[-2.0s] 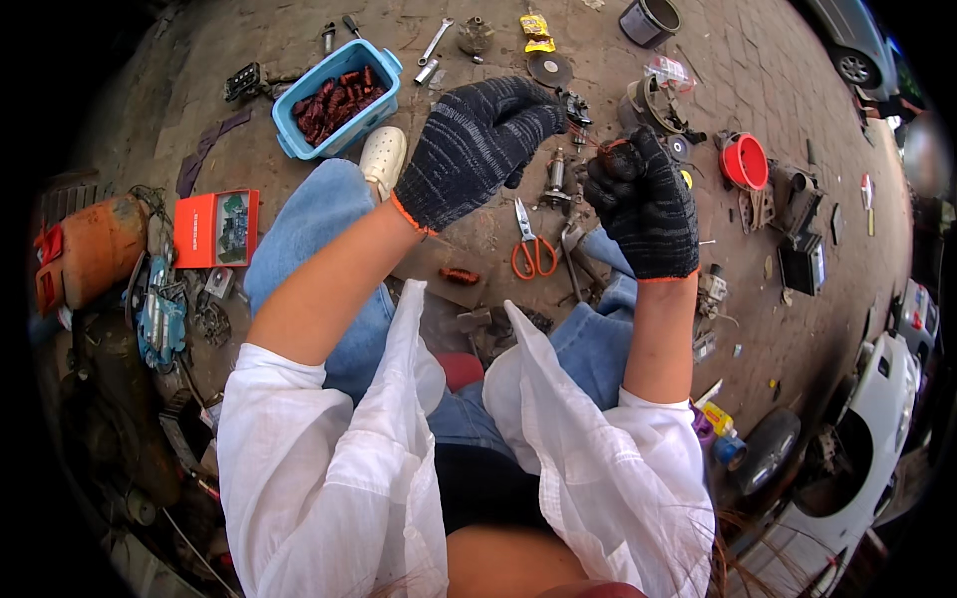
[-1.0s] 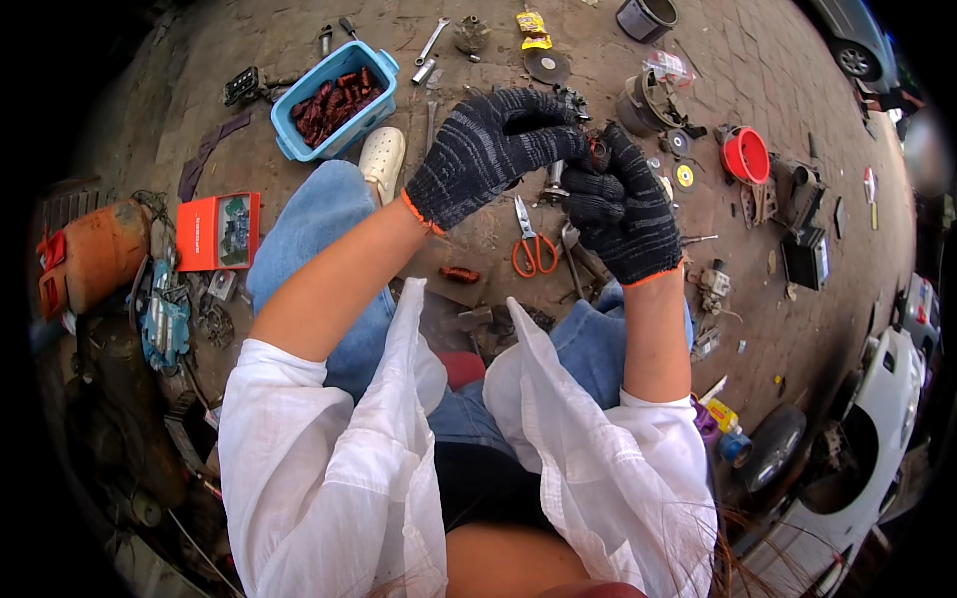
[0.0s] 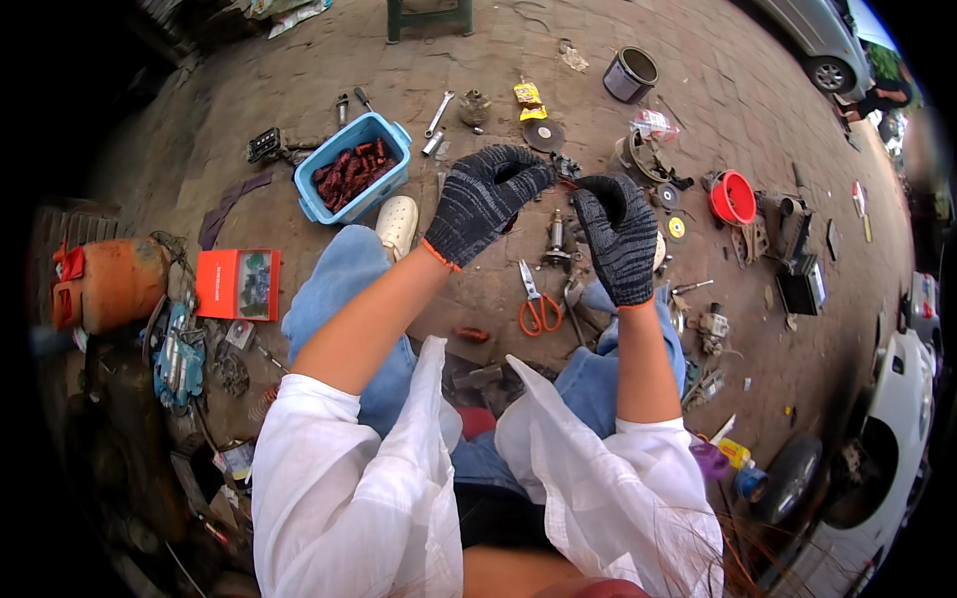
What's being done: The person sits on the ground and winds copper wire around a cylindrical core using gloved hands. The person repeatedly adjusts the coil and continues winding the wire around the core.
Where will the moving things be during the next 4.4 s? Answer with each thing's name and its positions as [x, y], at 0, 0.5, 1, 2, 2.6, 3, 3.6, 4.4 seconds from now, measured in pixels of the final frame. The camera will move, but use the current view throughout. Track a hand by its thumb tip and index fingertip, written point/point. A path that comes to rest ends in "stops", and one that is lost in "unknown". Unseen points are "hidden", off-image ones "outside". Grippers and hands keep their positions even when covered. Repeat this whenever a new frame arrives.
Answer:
copper wire coil: [567, 182] [556, 182] [556, 192] hidden [512, 237] [508, 243] [509, 253] [512, 237]
left hand: [542, 176]/[539, 171] [537, 178]/[532, 163] [541, 188]/[535, 173] [534, 191]/[530, 179] [551, 189]/[556, 176] [546, 195]/[546, 178] [544, 204]/[539, 191] [544, 190]/[550, 183]
right hand: [578, 199]/[581, 188] [574, 204]/[576, 191] [572, 204]/[575, 192] [562, 210]/[563, 197] [603, 186]/[596, 181] [603, 189]/[605, 177] [610, 192]/[609, 174] [572, 195]/[587, 181]

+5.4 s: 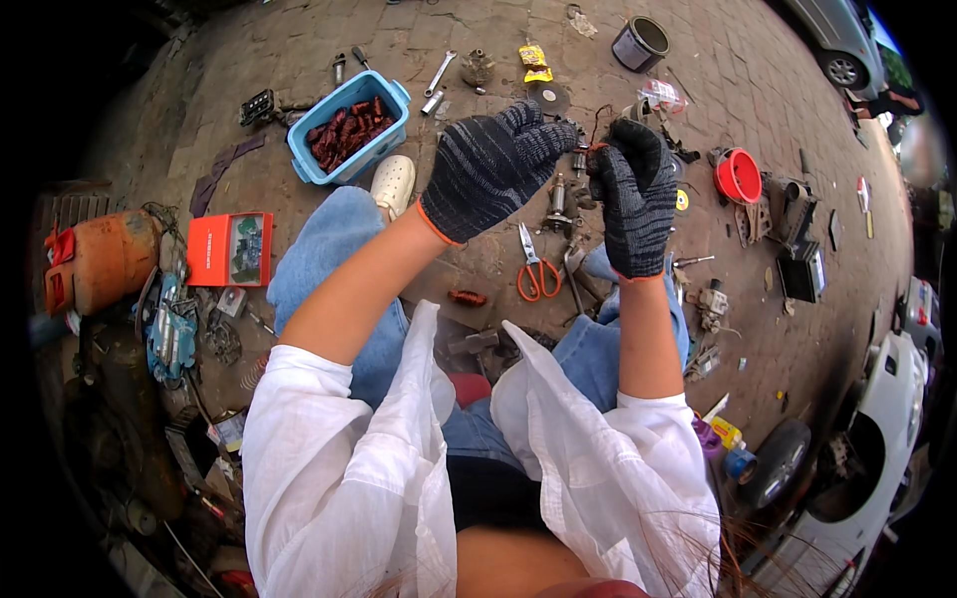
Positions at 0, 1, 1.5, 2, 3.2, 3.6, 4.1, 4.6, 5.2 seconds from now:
copper wire coil: [594, 147] [571, 145] [565, 193] [581, 184] [558, 144] [550, 206] [563, 220] [534, 200] [551, 185]
left hand: [544, 155]/[562, 135] [556, 152]/[560, 137] [549, 167]/[575, 143] [565, 182]/[584, 143] [548, 152]/[543, 136] [555, 168]/[573, 141] [556, 182]/[572, 152] [550, 161]/[549, 137] [545, 159]/[549, 144]
right hand: [608, 154]/[615, 132] [590, 160]/[594, 142] [592, 162]/[594, 142] [599, 168]/[600, 149] [611, 153]/[605, 148] [607, 158]/[597, 155] [581, 174]/[576, 165] [587, 164]/[581, 162] [566, 178]/[575, 163]

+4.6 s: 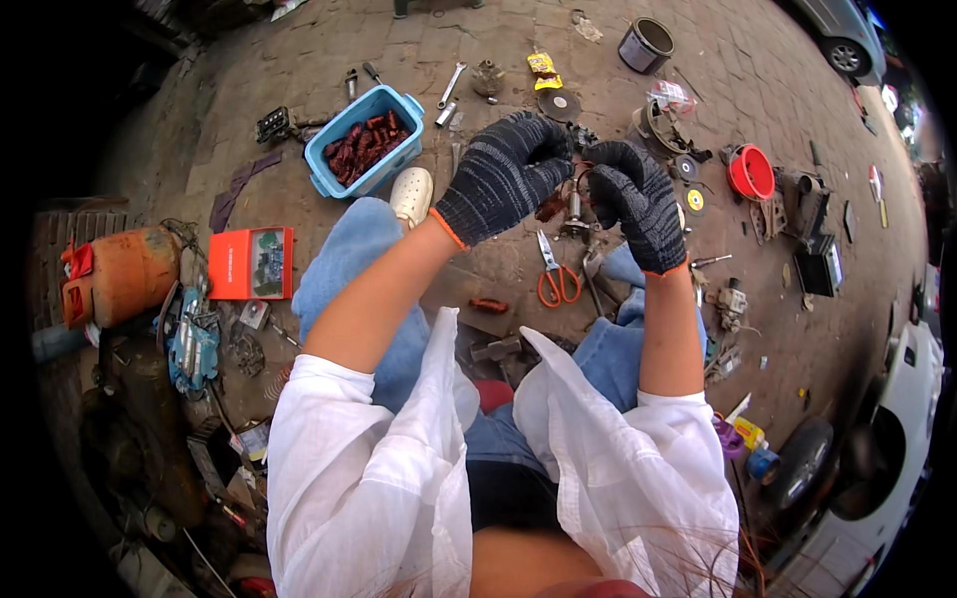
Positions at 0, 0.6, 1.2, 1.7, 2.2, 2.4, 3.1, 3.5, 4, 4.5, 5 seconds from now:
copper wire coil: [550, 206] [566, 192] [567, 216] [549, 194] [569, 189] [573, 182] [567, 169] [589, 148] [611, 223] [620, 210] [618, 205]
left hand: [564, 168]/[561, 145] [558, 166]/[561, 151] [567, 172]/[572, 148] [549, 148]/[549, 135] [555, 151]/[552, 131] [559, 150]/[557, 126] [548, 132]/[546, 125] [516, 104]/[532, 102] [548, 142]/[566, 118] [554, 153]/[576, 181] [585, 182]/[593, 177]
right hand: [600, 169]/[594, 167] [579, 184]/[588, 168] [685, 149]/[670, 110] [638, 140]/[618, 120] [592, 155]/[592, 144] [584, 163]/[587, 150] [575, 171]/[580, 157] [599, 154]/[597, 145] [639, 145]/[634, 151] [621, 172]/[617, 163] [618, 161]/[617, 146]

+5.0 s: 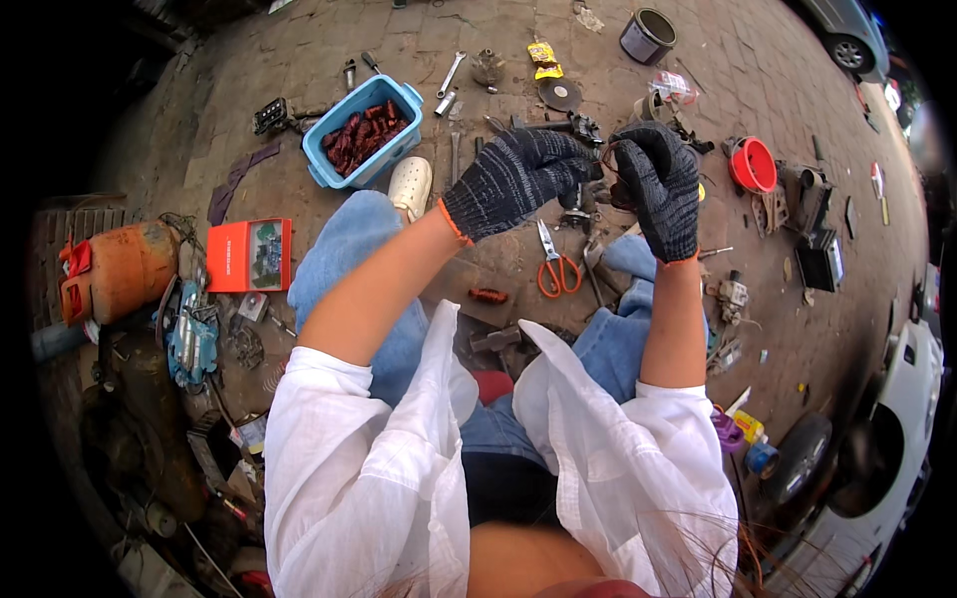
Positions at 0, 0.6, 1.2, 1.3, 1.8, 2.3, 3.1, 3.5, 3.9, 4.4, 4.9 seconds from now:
copper wire coil: [621, 194] [606, 275] [595, 232] [595, 232] [619, 226] [600, 225] [570, 224] [576, 233] [579, 242] [582, 256] [586, 270]
left hand: [587, 171]/[595, 166] [541, 169]/[574, 143] [542, 153]/[570, 127] [546, 154]/[574, 128] [549, 129]/[551, 161] [560, 189]/[575, 182] [537, 130]/[538, 119] [540, 126]/[561, 91] [532, 123]/[544, 115] [558, 185]/[556, 197] [536, 135]/[559, 109]
right hand: [621, 150]/[619, 135] [583, 184]/[562, 209] [615, 156]/[561, 164] [619, 152]/[569, 157] [601, 182]/[593, 172] [598, 164]/[598, 142] [570, 174]/[571, 162] [580, 181]/[577, 173] [596, 180]/[595, 163] [603, 164]/[606, 147] [593, 163]/[584, 179]

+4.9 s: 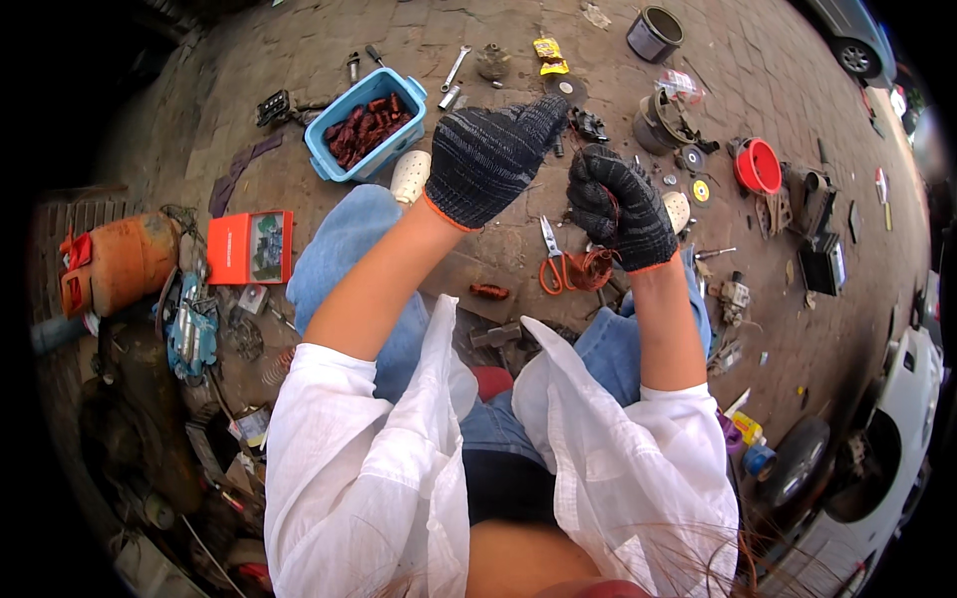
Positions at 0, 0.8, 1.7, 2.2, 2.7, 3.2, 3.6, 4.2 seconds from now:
copper wire coil: [589, 269] hidden [581, 218] [596, 173] [608, 191] [619, 210] [600, 227] hidden
left hand: [540, 131]/[564, 104] [557, 176]/[572, 190] [532, 125]/[540, 114] [537, 122]/[546, 92] [553, 144]/[575, 167] [534, 140]/[545, 120] [520, 97]/[532, 65] [544, 151]/[555, 169]
right hand: [598, 160]/[589, 176] [607, 178]/[595, 152] [589, 166]/[579, 163] [609, 153]/[605, 136] [642, 145]/[638, 120] [622, 154]/[620, 148] [608, 164]/[602, 159] [607, 168]/[592, 142]

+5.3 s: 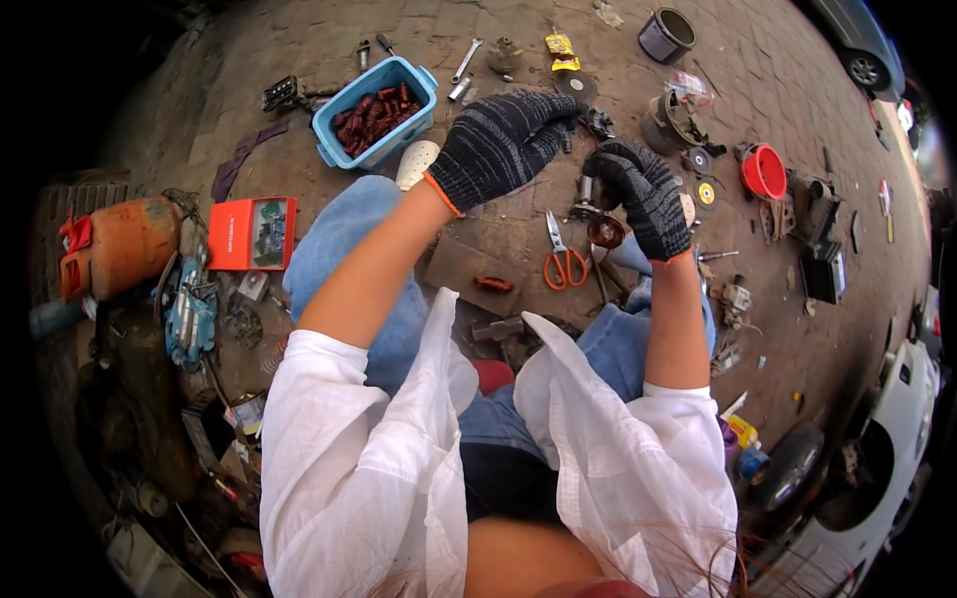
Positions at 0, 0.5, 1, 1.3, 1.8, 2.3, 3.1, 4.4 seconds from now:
copper wire coil: [606, 232] [656, 116] [637, 211] [621, 270] [618, 205] [610, 142] hidden hidden
left hand: [561, 132]/[573, 111] [579, 146]/[596, 181] [561, 143]/[562, 124] [540, 128]/[551, 110] [568, 151]/[579, 129] [572, 139]/[586, 159] [574, 184]/[584, 181] [486, 61]/[463, 30]
right hand: [602, 168]/[596, 159] [642, 152]/[631, 120] [623, 160]/[626, 142] [598, 183]/[605, 207] [613, 159]/[611, 143] [641, 152]/[633, 121] [632, 154]/[630, 123] [602, 170]/[600, 157]

